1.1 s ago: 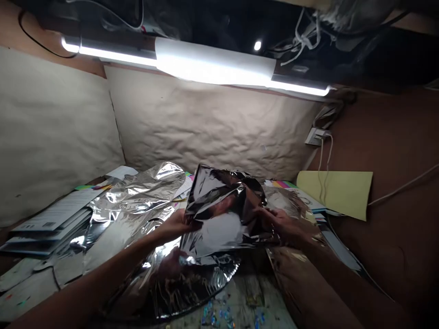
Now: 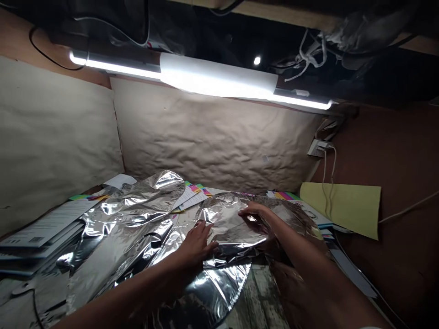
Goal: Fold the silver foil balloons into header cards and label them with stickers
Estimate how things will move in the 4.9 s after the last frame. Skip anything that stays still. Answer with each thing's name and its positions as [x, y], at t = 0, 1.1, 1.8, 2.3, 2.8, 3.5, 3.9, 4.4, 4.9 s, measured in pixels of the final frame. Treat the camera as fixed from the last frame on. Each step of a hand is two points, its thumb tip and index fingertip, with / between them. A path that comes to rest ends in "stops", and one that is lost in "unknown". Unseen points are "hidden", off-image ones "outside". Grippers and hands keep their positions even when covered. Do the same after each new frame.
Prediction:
silver foil balloon: [228, 227] [214, 290] [212, 268] [213, 306] [213, 287] [216, 269] [220, 269] [216, 266] [214, 279]
left hand: [216, 243]/[213, 224] [176, 306]/[202, 292] [184, 280]/[187, 273] [178, 319]/[188, 290] [187, 289]/[194, 291] [194, 259]/[183, 265] [216, 275]/[210, 245] [214, 274]/[204, 244] [206, 281]/[208, 252]

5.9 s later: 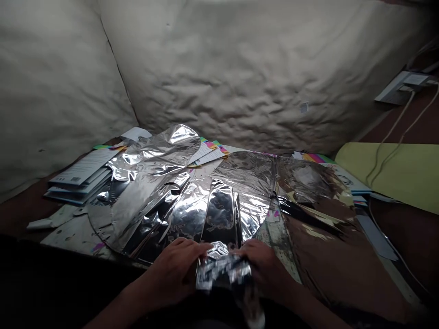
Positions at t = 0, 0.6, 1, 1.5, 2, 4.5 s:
silver foil balloon: [223, 251] [231, 235] [235, 252] [235, 224] [234, 221] [247, 218]
left hand: [199, 274]/[212, 248] [215, 260]/[225, 239] [213, 284]/[233, 262] [229, 225]/[225, 210] [224, 223]/[217, 197] [245, 222]/[251, 204]
right hand: [239, 258]/[230, 259] [240, 244]/[249, 218] [254, 309]/[241, 258] [244, 220]/[251, 234] [245, 213]/[252, 228] [356, 169]/[363, 167]

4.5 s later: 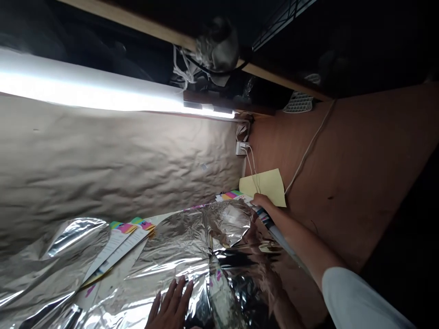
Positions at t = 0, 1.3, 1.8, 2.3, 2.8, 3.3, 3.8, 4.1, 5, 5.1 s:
silver foil balloon: [189, 313] [181, 325] [181, 325] [181, 325] [181, 325] outside outside [204, 294] [193, 309] [189, 299]
white header card sleeve with rainbow stripe: [248, 199] [153, 248] [139, 281] [145, 277] [117, 304] [103, 306] outside outside outside outside
left hand: [190, 321]/[191, 284] [129, 279]/[148, 251] [152, 294]/[165, 268] [156, 299]/[178, 274] [154, 318]/[155, 265] [131, 320]/[128, 259] outside/[151, 279] outside/[160, 285] outside/[166, 281] outside/[161, 276]
right hand: [250, 198]/[253, 195] [185, 242]/[185, 243] [189, 250]/[185, 252] [177, 274]/[168, 272] [149, 287]/[143, 292] [171, 325]/[165, 286] outside [226, 292]/[206, 284] [200, 316]/[179, 310] [202, 311]/[183, 289]

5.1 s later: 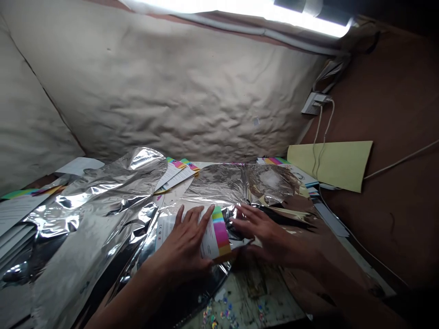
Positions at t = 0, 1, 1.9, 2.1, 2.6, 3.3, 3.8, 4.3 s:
white header card sleeve with rainbow stripe: [193, 236] [203, 212] [213, 273] [224, 278] [226, 279] [228, 284] [223, 286] [223, 287]
left hand: [211, 262]/[214, 207] [218, 233]/[196, 189] [194, 224]/[196, 222] [198, 232]/[205, 227] [206, 237]/[216, 235] [212, 245]/[219, 241] [210, 241]/[217, 238] [214, 230]/[212, 232]
right hand: [247, 243]/[234, 222] [224, 202]/[235, 180] [215, 223]/[210, 224] [218, 223]/[214, 226] [224, 241]/[218, 234] [225, 239]/[224, 241] [225, 239]/[222, 241] [226, 240]/[221, 240]

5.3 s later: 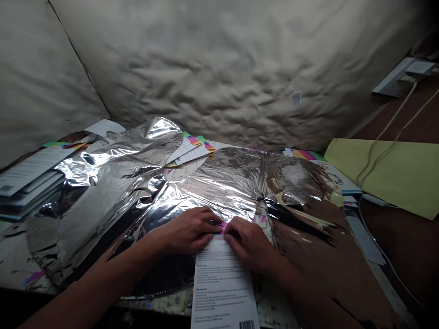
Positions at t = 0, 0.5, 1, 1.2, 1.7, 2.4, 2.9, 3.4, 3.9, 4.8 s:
white header card sleeve with rainbow stripe: [224, 281] [221, 281] [210, 270] [211, 267] [200, 271] [195, 252] [201, 234] [175, 166] outside outside
large silver foil balloon: [106, 194] [106, 194] [106, 194] [106, 194] [106, 194] [106, 194] [106, 194] [106, 194] [106, 194] [111, 185]
left hand: [213, 238]/[226, 237] [212, 237]/[209, 224] [219, 227]/[221, 229] [222, 226]/[223, 228] [218, 226]/[210, 221] [207, 213]/[204, 207] [193, 183]/[200, 191] [166, 173]/[172, 164] outside [99, 138]/[91, 130]
right hand: [228, 236]/[227, 238] [225, 237]/[223, 222] [232, 219]/[227, 221] [232, 218]/[230, 221] [221, 219]/[215, 217] [215, 202]/[214, 198] [220, 184]/[215, 194] [237, 166]/[235, 161] [230, 176]/[235, 163] [223, 184]/[223, 172]

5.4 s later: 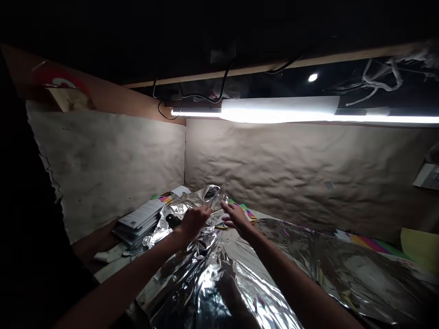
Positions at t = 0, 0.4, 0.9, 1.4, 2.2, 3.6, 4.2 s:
large silver foil balloon: [192, 242] [230, 258] [254, 296] [228, 295] [254, 271] [269, 272] [269, 272]
silver foil balloon with rounded end: [364, 288] [364, 288] [364, 288] [364, 288] outside hidden hidden
left hand: [206, 213]/[209, 217] [214, 246]/[216, 230] outside/[231, 274] [202, 298]/[205, 266] outside/[277, 315] unknown
right hand: [220, 204]/[221, 209] [260, 218]/[261, 226] [324, 260]/[326, 259] [256, 266]/[258, 249] unknown

